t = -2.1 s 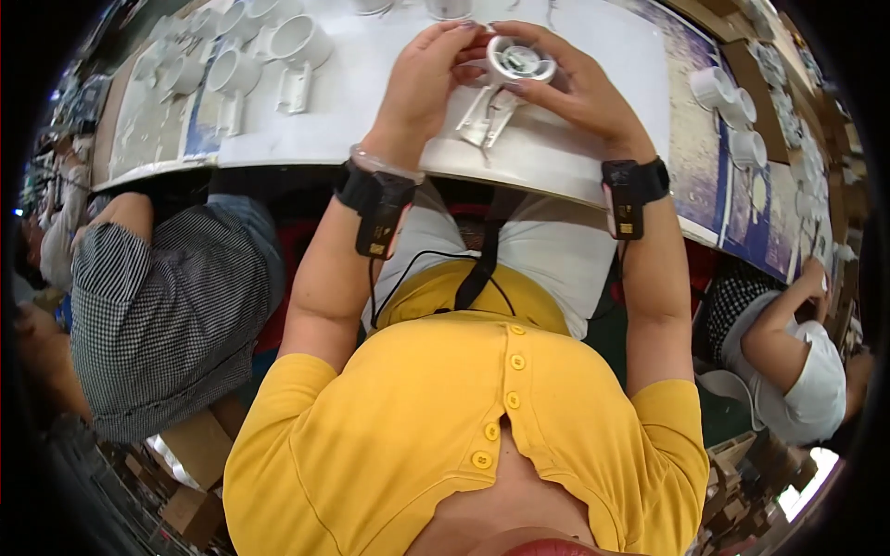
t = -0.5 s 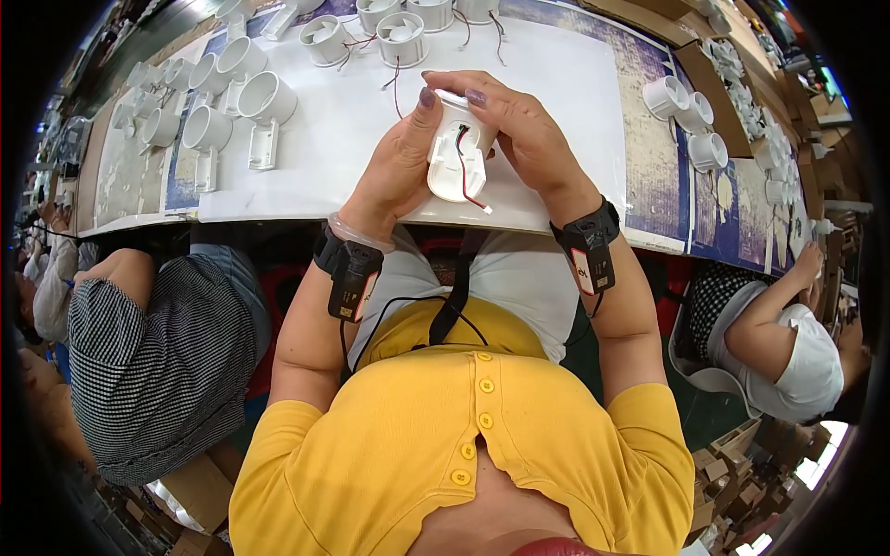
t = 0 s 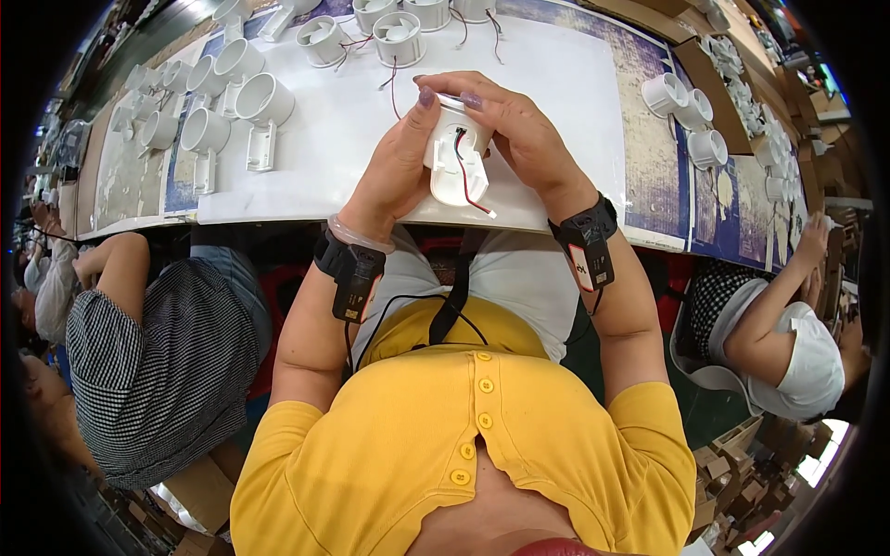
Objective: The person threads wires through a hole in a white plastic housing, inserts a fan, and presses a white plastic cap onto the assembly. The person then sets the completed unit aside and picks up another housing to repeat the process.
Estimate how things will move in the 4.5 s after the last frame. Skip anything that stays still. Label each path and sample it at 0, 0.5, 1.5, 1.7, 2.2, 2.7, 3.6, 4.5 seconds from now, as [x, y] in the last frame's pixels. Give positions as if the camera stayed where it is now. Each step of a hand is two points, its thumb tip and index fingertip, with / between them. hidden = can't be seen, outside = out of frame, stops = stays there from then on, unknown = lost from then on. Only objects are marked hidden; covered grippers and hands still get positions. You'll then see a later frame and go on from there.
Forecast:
white plastic fan housing with handle: [459, 146] [430, 131] [437, 135] [440, 145] [445, 159] [445, 152] [446, 154] [446, 171]
left hand: [419, 84]/[474, 105] [408, 82]/[425, 75] [460, 171]/[425, 82] [465, 189]/[441, 95] [472, 195]/[451, 111] [474, 179]/[463, 117] [460, 181]/[455, 110] [470, 204]/[443, 118]
right hand: [471, 106]/[426, 85] [462, 134]/[462, 115] [469, 123]/[460, 115] [469, 116]/[457, 103] [459, 95]/[452, 70] [476, 109]/[473, 88] [471, 116]/[476, 108] [477, 113]/[497, 105]

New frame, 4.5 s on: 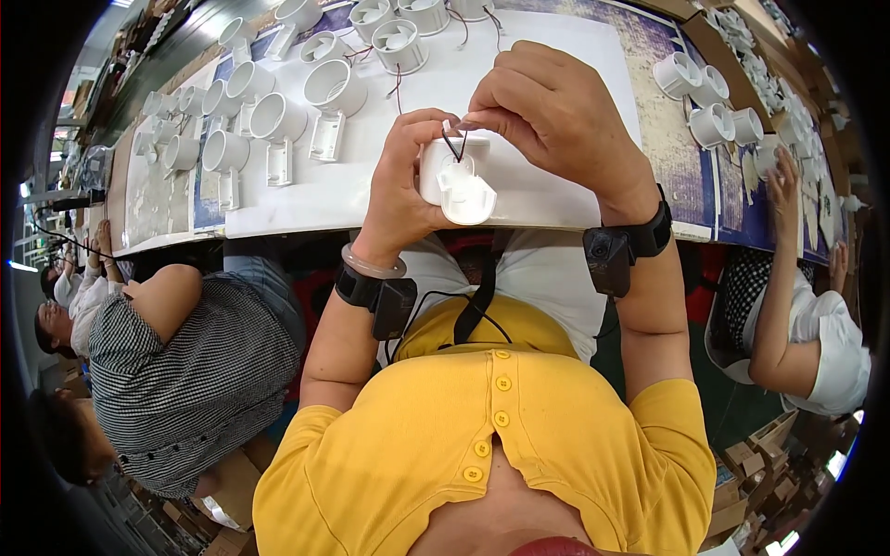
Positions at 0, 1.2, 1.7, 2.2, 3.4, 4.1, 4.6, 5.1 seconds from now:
white plastic fan housing with handle: [456, 174] [462, 156] [474, 150] [473, 154] [491, 157] [483, 156] [478, 132] [475, 142]
left hand: [484, 204]/[448, 122] [496, 185]/[457, 112] [505, 179]/[462, 104] [504, 179]/[452, 100] unknown
right hand: [476, 115]/[494, 105] [477, 105]/[462, 108] [482, 123]/[470, 113] [478, 107]/[467, 102] [469, 105]/[457, 115] [462, 107]/[454, 120] [477, 87]/[458, 89] [467, 86]/[456, 85]

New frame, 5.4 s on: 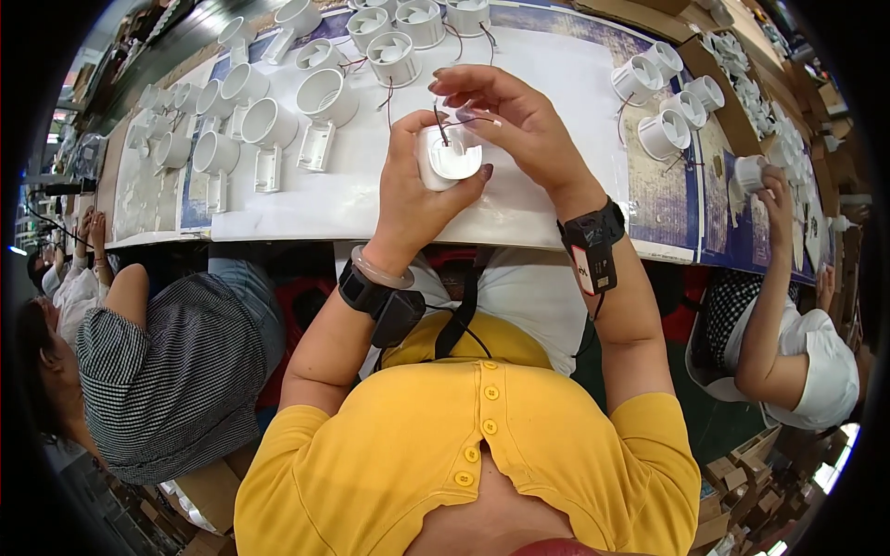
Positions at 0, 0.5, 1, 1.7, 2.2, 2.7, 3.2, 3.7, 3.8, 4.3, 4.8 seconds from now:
white plastic fan housing with handle: [448, 154] [469, 171] [460, 170] [458, 148] [448, 160] [442, 153] [466, 115] [448, 125] [449, 132] [443, 124] [452, 127]
left hand: [484, 172]/[434, 120] [494, 188]/[470, 133] [493, 189]/[459, 135] [502, 187]/[441, 102] [399, 135]/[420, 116] [389, 122]/[426, 103] [483, 145]/[426, 83] [465, 143]/[394, 67] [468, 144]/[405, 69] [378, 115]/[419, 86] [415, 96]/[432, 94]
right hand: [459, 113]/[442, 102] [482, 95]/[459, 95] [485, 72]/[457, 71] [484, 109]/[466, 94] [464, 114]/[447, 100] [475, 98]/[447, 102] [503, 80]/[469, 71] [504, 85]/[475, 68] [483, 95]/[452, 90] [500, 78]/[455, 83] [460, 94]/[452, 87]

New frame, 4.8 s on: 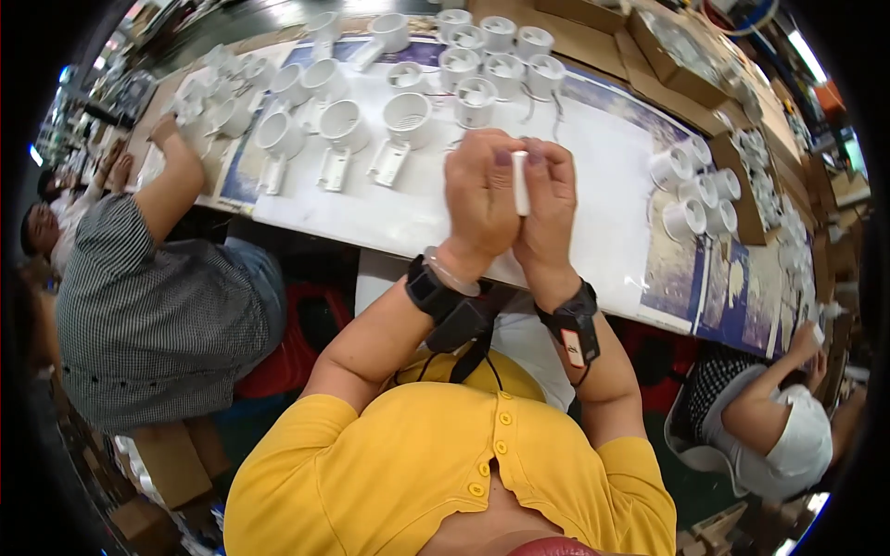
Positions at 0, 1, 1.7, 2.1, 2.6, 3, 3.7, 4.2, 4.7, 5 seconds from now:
white plastic fan housing with handle: [520, 182] [465, 143] [234, 147] stops
white plastic fan housing with handle: [407, 124] [407, 124] [407, 124] [407, 124] [470, 151] [463, 151] [486, 167] [474, 174] stops
left hand: [507, 150]/[516, 151] [447, 176]/[428, 115] [244, 154]/[208, 148] [418, 152]/[386, 111] [454, 190]/[439, 149] [450, 183]/[434, 149] [476, 189]/[453, 163] [471, 200]/[448, 165] [481, 197]/[454, 153] [481, 203]/[452, 163]
right hand: [535, 156]/[528, 148] [597, 130]/[576, 127] [600, 144]/[590, 143] [587, 143]/[576, 141] [561, 145]/[549, 148] [559, 149]/[548, 152] [553, 180]/[552, 179] [553, 185]/[551, 184] [580, 167]/[579, 160] [732, 180]/[743, 180]

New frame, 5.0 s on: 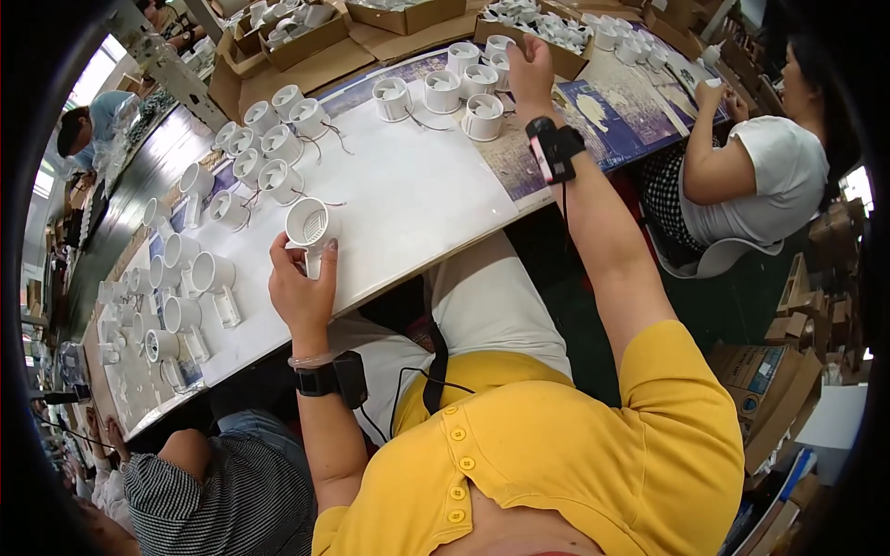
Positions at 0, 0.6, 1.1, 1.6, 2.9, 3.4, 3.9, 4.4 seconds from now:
white plastic fan housing with handle: [310, 225] [311, 228] [315, 223] [310, 223] [286, 219] [280, 220] [283, 219] [294, 207]
white round fan insert with wires: [483, 117] [483, 117] [483, 117] [404, 151] [358, 139] [334, 161] [343, 176] [351, 176]
white round fan insert with wires: [392, 99] [392, 99] [342, 113] [332, 106] stops
white round fan insert with wires: [441, 90] [441, 90] [372, 131] [320, 146] stops
white round fan insert with wires: [478, 83] [463, 102] [414, 128] [352, 126] stops
white round fan insert with wires: [501, 69] [458, 76] [402, 98] [392, 98] stops
white round fan insert with wires: [499, 49] [437, 62] [375, 83] [364, 84] stops
white round fan insert with wires: [463, 58] [404, 73] [339, 85] [330, 80] stops
left hand: [332, 245]/[292, 236] [333, 246]/[292, 237] [336, 244]/[294, 233] [333, 243]/[289, 232] [307, 233]/[271, 219] [309, 240]/[269, 223] [301, 247]/[269, 225] [304, 236]/[275, 216]
right hand: [506, 44]/[517, 35] [456, 42]/[448, 49] [431, 58]/[423, 62] [397, 178]/[398, 121] [387, 125]/[354, 138] [361, 144]/[339, 151] [354, 166]/[345, 168] [354, 195]/[351, 164]

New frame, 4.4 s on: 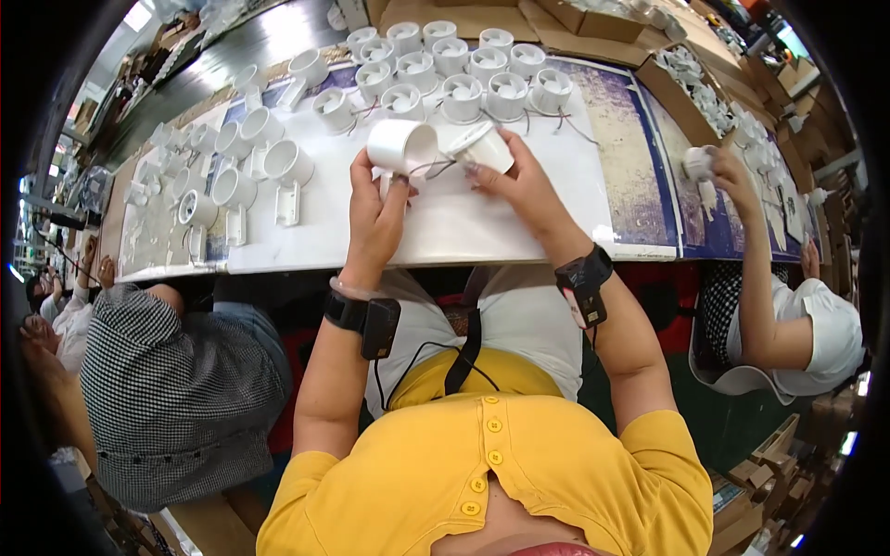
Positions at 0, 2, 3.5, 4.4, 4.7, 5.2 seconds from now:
white plastic fan housing with handle: [402, 147] [403, 165] [410, 153] [411, 155] [409, 155] [426, 159]
white round fan insert with wires: [481, 149] hidden [464, 191] hidden hidden hidden
left hand: [401, 181]/[380, 147] [401, 195]/[383, 166] [409, 184]/[388, 153] [408, 184]/[395, 151] [403, 186]/[392, 151] [421, 189]/[405, 148]
right hand: [471, 167]/[477, 135] [443, 206]/[433, 188] [456, 200]/[453, 165] [439, 190]/[440, 181] [435, 192]/[433, 182] [447, 185]/[446, 174]

